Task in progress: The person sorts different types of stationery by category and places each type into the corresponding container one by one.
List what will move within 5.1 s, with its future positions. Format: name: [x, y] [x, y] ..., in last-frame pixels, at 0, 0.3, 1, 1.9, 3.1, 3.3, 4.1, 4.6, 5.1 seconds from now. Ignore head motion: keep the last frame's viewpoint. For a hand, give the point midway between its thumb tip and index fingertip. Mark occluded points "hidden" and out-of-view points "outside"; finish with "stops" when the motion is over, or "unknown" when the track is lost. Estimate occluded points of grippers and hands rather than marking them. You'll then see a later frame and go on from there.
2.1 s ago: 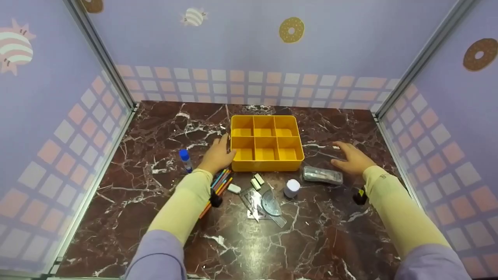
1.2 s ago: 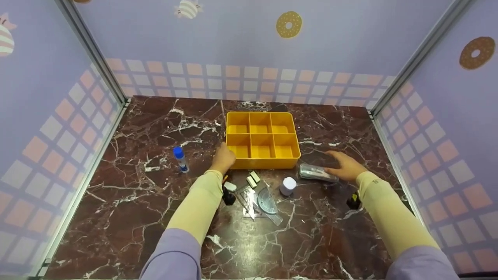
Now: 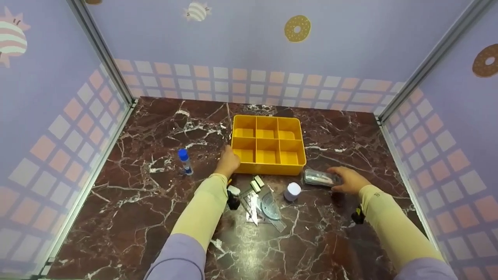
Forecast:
clear plastic case: [321, 177] [321, 176] [321, 176] [323, 173] [322, 162] [322, 159] [323, 151] [319, 146] [316, 141]
right hand: [327, 176] [327, 175] [326, 176] [328, 171] [326, 162] [326, 161] [328, 153] [325, 147] [320, 144]

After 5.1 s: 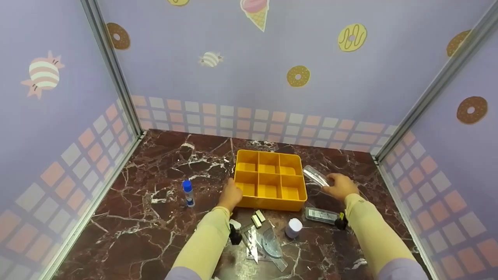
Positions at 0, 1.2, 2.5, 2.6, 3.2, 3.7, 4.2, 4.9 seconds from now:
clear plastic case: [317, 177] [302, 173] [297, 170] [296, 170] [295, 171] stops
right hand: [321, 181] [307, 175] [301, 166] [300, 166] [297, 165] [296, 166] stops

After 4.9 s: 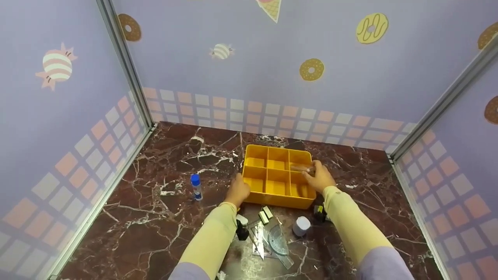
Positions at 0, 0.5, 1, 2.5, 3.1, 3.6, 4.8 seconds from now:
right hand: [304, 165] [308, 167] [318, 169] [332, 212] [333, 215] stops

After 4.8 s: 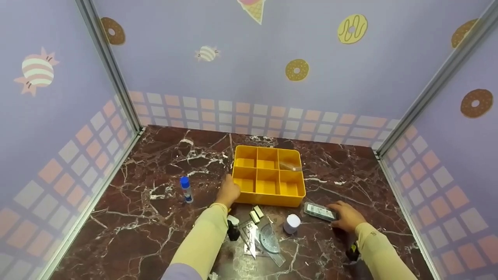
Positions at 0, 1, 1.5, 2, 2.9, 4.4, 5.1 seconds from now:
gray case with white label: [321, 212] [321, 209] [325, 204] [325, 194] [320, 178] [300, 164] [294, 164]
right hand: [326, 212] [326, 210] [330, 205] [330, 195] [325, 180] [303, 164] [298, 160]

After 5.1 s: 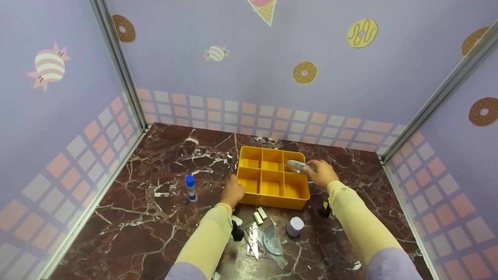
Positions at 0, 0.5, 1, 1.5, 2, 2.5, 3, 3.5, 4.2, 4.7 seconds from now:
right hand: [303, 163] [298, 162] [296, 165] [300, 162] [308, 161] [298, 197] [291, 223] stops

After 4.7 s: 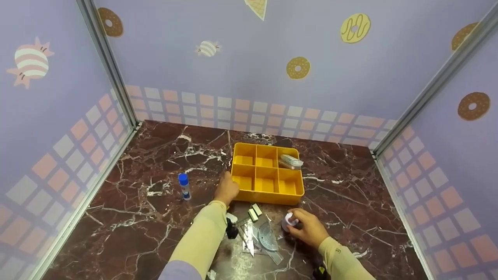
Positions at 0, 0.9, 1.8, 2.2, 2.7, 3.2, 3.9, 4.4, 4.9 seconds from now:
small lavender container with white top: [290, 221] [294, 193] [288, 180] [287, 183] stops
right hand: [286, 221] [292, 190] [282, 176] [281, 180] [280, 182] [281, 183] [277, 176] [253, 198] [249, 214]

